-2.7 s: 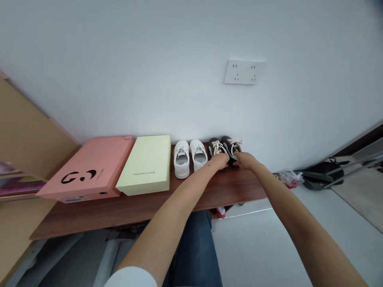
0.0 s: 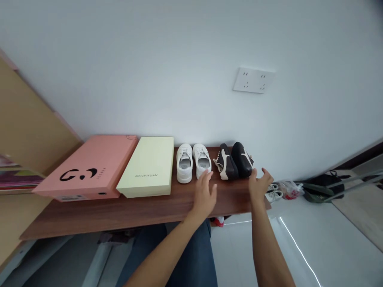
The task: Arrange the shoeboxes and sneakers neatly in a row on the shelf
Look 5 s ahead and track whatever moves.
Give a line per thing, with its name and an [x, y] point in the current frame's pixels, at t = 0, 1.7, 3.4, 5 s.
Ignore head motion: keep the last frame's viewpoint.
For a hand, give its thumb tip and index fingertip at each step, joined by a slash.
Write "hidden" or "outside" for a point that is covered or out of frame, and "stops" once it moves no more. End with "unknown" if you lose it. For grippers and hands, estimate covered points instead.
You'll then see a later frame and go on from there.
cream shoebox: [149, 166] [149, 165] [159, 166] [159, 166]
left hand: [214, 181]/[212, 170] [129, 186]/[122, 180] [27, 187]/[34, 183] [33, 198]/[37, 191]
right hand: [250, 169]/[257, 167] [167, 180]/[173, 172] [95, 185]/[116, 173] [93, 204]/[108, 186]

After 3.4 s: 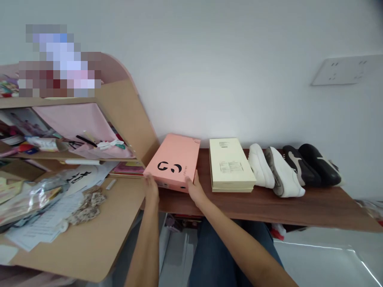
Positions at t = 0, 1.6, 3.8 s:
left hand: [150, 171]/[148, 170] [150, 180]/[149, 176] [158, 163]/[164, 165]
right hand: [186, 175]/[193, 168] [193, 189]/[196, 177] [185, 166]/[193, 162]

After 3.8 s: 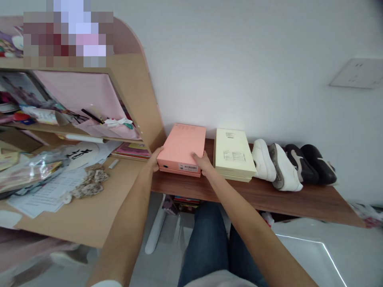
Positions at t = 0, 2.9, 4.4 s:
left hand: [164, 147]/[169, 150] [164, 150]/[168, 149] [175, 132]/[171, 125]

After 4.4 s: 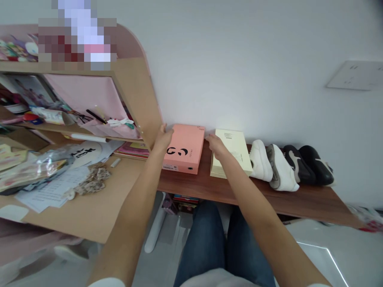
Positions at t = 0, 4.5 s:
left hand: [173, 132]/[170, 125] [221, 154]/[216, 153]
right hand: [205, 140]/[203, 136] [247, 156]/[243, 152]

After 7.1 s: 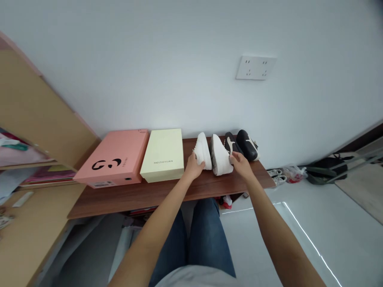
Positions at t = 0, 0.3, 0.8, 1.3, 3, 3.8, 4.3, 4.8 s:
white sneaker: [202, 151] [203, 151] [203, 152] [199, 153] [195, 150] stops
white sneaker: [221, 155] [220, 156] [220, 155] [215, 152] [210, 150] stops
left hand: [204, 163]/[195, 152] [206, 167]/[201, 162] [207, 167]/[202, 163] [208, 165]/[205, 158] [205, 160]/[202, 154] [240, 165]/[230, 152] [241, 164]/[236, 159] unknown
right hand: [229, 156]/[230, 153] [221, 174]/[224, 166] [223, 172]/[224, 164] [221, 169]/[219, 162] [212, 163]/[211, 156] [253, 156]/[257, 148] [249, 158]/[252, 153] [252, 158]/[250, 151]

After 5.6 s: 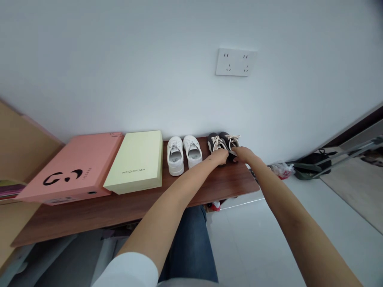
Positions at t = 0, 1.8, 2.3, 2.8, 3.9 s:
pink shoebox: [73, 167] [73, 167] [70, 169] [27, 178] [42, 181]
left hand: [225, 165]/[225, 159] [61, 222]/[57, 216] [28, 193]/[37, 191] [45, 204]/outside [118, 182]/[109, 172]

